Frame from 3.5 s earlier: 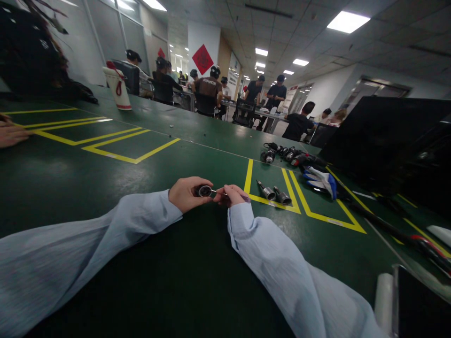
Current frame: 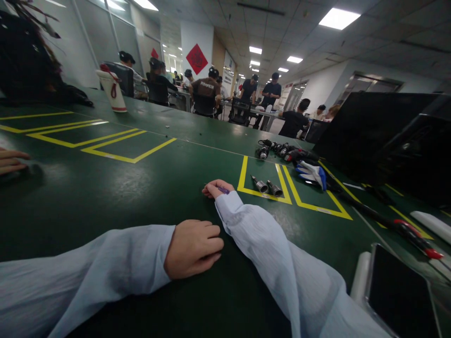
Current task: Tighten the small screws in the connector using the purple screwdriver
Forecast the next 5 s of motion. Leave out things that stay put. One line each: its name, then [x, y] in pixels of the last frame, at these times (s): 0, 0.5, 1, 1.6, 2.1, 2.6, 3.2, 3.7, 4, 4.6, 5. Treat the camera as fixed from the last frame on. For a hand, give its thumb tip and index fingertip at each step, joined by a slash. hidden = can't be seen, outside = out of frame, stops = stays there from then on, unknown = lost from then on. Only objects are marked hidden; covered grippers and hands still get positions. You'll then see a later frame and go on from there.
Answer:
purple screwdriver: [223, 190] [282, 165] [303, 178] [299, 179] [300, 178] [233, 211] [228, 227] [235, 220] [232, 223] [236, 225] [232, 227]
round metal connector: [259, 185] [259, 185] [259, 185] [266, 186] [224, 237] [205, 237] [205, 210] [196, 214] [196, 217] stops
left hand: [216, 253]/[215, 252] [238, 212]/[236, 207] [263, 197]/[262, 185] [270, 192]/[274, 183] [225, 248]/[238, 232] [199, 244]/[214, 237] [192, 238]/[212, 246] [188, 226]/[202, 225] [194, 226]/[202, 211] stops
right hand: [206, 185]/[205, 190] [267, 156]/[262, 157] [292, 169]/[290, 169] [288, 170]/[288, 172] [295, 173]/[293, 171] [214, 202]/[211, 205] [212, 217]/[208, 215] [217, 211]/[215, 230] [214, 214]/[210, 234] [219, 217]/[214, 224] [215, 221]/[213, 225]

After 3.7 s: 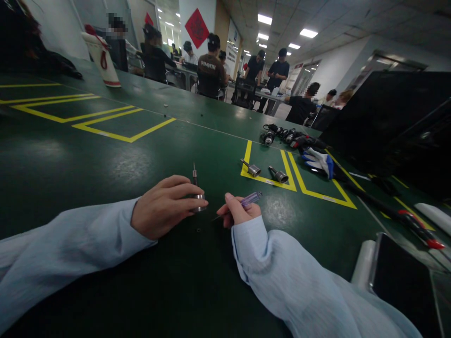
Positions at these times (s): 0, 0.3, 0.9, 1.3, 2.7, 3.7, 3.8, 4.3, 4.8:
purple screwdriver: [243, 203] [239, 205] [244, 207] [240, 209] [241, 213] [239, 210] [240, 210] [244, 207] [239, 207]
round metal connector: [198, 196] [199, 199] [200, 199] [200, 201] [202, 211] [201, 208] [201, 208] [200, 207] [197, 198]
left hand: [191, 207]/[206, 207] [197, 207]/[206, 192] [198, 209]/[207, 192] [198, 209]/[206, 193] [199, 216]/[213, 202] [199, 215]/[211, 200] [198, 214]/[211, 200] [198, 215]/[209, 200] [199, 208]/[203, 190]
right hand: [224, 192]/[220, 212] [220, 195]/[215, 216] [225, 198]/[220, 206] [222, 203]/[219, 207] [221, 210]/[220, 217] [219, 207]/[218, 213] [220, 208]/[219, 213] [225, 207]/[227, 215] [221, 202]/[221, 214]

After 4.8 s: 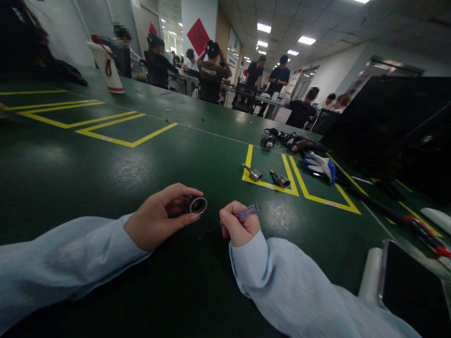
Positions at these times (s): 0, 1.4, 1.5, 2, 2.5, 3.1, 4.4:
purple screwdriver: [240, 216] [238, 213] [241, 212] [241, 211] [248, 211] [249, 212] [232, 234]
round metal connector: [197, 205] [202, 215] [203, 217] [202, 213] [205, 218] [201, 212] [193, 210]
left hand: [198, 217]/[202, 198] [203, 227]/[212, 207] [203, 230]/[213, 209] [203, 224]/[211, 203] [204, 230]/[214, 209] [202, 224]/[208, 202] [194, 219]/[202, 197]
right hand: [221, 211]/[221, 223] [219, 206]/[214, 221] [222, 204]/[217, 219] [222, 205]/[219, 219] [228, 202]/[224, 216] [230, 208]/[235, 231] [213, 226]/[206, 235]

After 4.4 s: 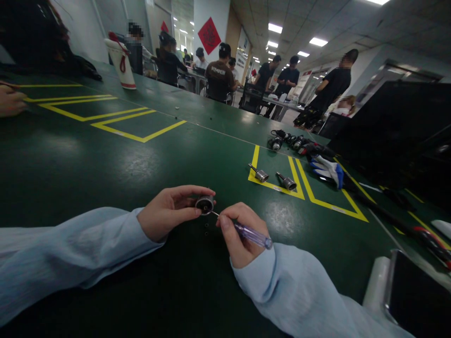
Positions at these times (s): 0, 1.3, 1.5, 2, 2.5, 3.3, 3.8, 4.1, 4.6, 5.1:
purple screwdriver: [243, 230] [250, 223] [244, 220] [241, 215] [249, 211] [233, 240] [250, 240] [254, 218] [243, 216] [242, 210]
left hand: [205, 213]/[213, 193] [202, 209]/[208, 197] [203, 208]/[207, 197] [204, 208]/[208, 196] [204, 208]/[208, 197] [205, 212]/[208, 197] [204, 208]/[207, 197] [205, 209]/[207, 197] [204, 207]/[206, 197] [201, 204]/[205, 189]
right hand: [225, 221]/[218, 229] [229, 214]/[226, 232] [222, 212]/[220, 230] [220, 209]/[221, 230] [232, 201]/[229, 217] [214, 225]/[209, 231] [225, 226]/[219, 235] [236, 206]/[229, 218] [222, 206]/[220, 222] [222, 204]/[223, 224]

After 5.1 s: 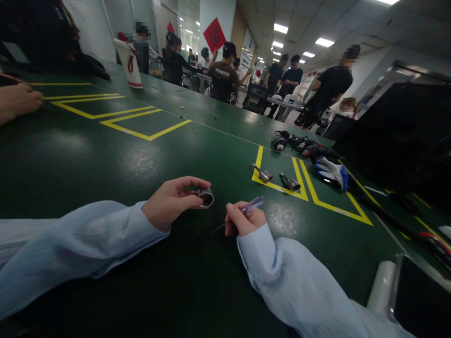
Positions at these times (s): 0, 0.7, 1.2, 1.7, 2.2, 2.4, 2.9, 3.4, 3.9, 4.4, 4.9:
purple screwdriver: [247, 208] [238, 226] [234, 238] [234, 238] [241, 213] [240, 204] [238, 205] [257, 210] [249, 211] [251, 212] [248, 215]
round metal connector: [205, 197] [207, 199] [205, 202] [205, 202] [170, 143] [173, 138] [175, 138] [209, 179] [215, 189] [215, 190] [212, 193]
left hand: [207, 201]/[210, 187] [209, 204]/[211, 190] [206, 203]/[215, 193] [208, 203]/[216, 193] [172, 144]/[175, 135] [172, 139]/[177, 129] [175, 138]/[179, 131] [208, 188]/[212, 173] [215, 199]/[219, 182] [216, 199]/[221, 182] [215, 192]/[218, 185]
right hand: [227, 202]/[228, 221] [218, 216]/[211, 217] [215, 225]/[206, 229] [214, 224]/[205, 224] [221, 204]/[217, 209] [220, 198]/[217, 203] [219, 199]/[216, 204] [239, 194]/[228, 200] [232, 196]/[221, 200] [234, 196]/[222, 198] [230, 199]/[217, 201]

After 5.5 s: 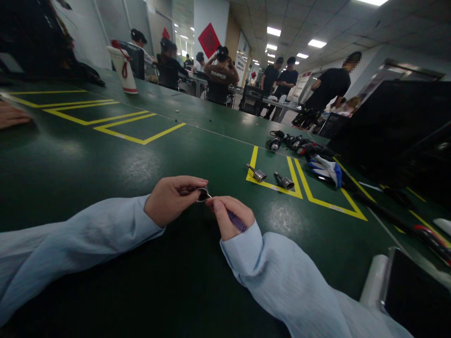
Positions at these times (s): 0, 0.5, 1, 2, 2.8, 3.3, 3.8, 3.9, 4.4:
purple screwdriver: [232, 217] [231, 217] [226, 221] [226, 222] [227, 223] [229, 222] [237, 210] [244, 208] [251, 205]
round metal connector: [202, 194] [201, 194] [200, 194] [200, 194] [201, 194] [196, 185] [155, 139] [172, 151] [207, 187]
left hand: [203, 193]/[208, 186] [204, 194]/[210, 185] [202, 192]/[207, 186] [202, 193]/[207, 186] [203, 193]/[208, 186] [197, 181]/[202, 175] [163, 139]/[166, 141] [174, 148]/[178, 147] [210, 199]/[217, 180]
right hand: [215, 202]/[201, 202] [214, 204]/[201, 204] [210, 209]/[199, 208] [212, 208]/[199, 207] [212, 210]/[199, 211] [214, 209]/[201, 206] [222, 195]/[213, 197] [225, 193]/[216, 197] [236, 191]/[226, 200]

